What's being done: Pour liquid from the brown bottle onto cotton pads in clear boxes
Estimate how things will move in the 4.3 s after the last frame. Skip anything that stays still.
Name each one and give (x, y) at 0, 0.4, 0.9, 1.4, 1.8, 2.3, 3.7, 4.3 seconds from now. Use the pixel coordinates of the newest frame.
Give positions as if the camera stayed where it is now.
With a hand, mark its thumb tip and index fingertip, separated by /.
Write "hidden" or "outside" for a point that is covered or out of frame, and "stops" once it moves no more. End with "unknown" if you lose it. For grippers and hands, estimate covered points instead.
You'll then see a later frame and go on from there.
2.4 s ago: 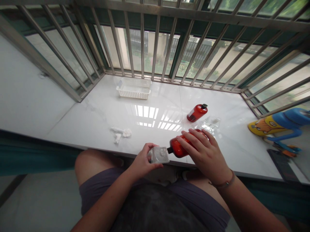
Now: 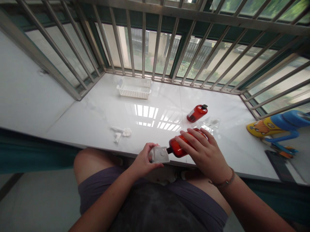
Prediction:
reddish-brown bottle: (183, 144) (183, 145) (183, 145) (183, 144) (183, 145) (183, 145) (182, 145) (180, 151)
right hand: (189, 145)/(176, 139) (189, 145)/(176, 139) (188, 146)/(176, 139) (188, 145)/(176, 139) (188, 146)/(175, 140) (188, 146)/(175, 140) (187, 146)/(174, 140) (184, 152)/(177, 141)

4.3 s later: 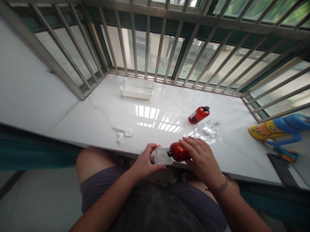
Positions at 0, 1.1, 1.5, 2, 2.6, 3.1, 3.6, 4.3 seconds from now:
reddish-brown bottle: (182, 151) (183, 144) (182, 143) (182, 143) (182, 143) (185, 143) stops
clear square box of cotton pads: (162, 156) (156, 139) stops
small black bottle cap: hidden (199, 140) (199, 140) (198, 140) (198, 142) (193, 140) (192, 140) (190, 140)
left hand: (166, 169)/(159, 149) (158, 145)/(153, 133) (155, 144)/(150, 129) (143, 150)/(142, 144) (182, 155)/(179, 137) (194, 151)/(191, 135) (192, 151)/(190, 135) (194, 153)/(190, 135)
right hand: (186, 153)/(179, 142) (176, 149)/(185, 136) (198, 150)/(201, 141) (196, 141)/(198, 138) (198, 146)/(195, 139) (195, 143)/(188, 136) (190, 142)/(191, 136) (203, 145)/(205, 138)

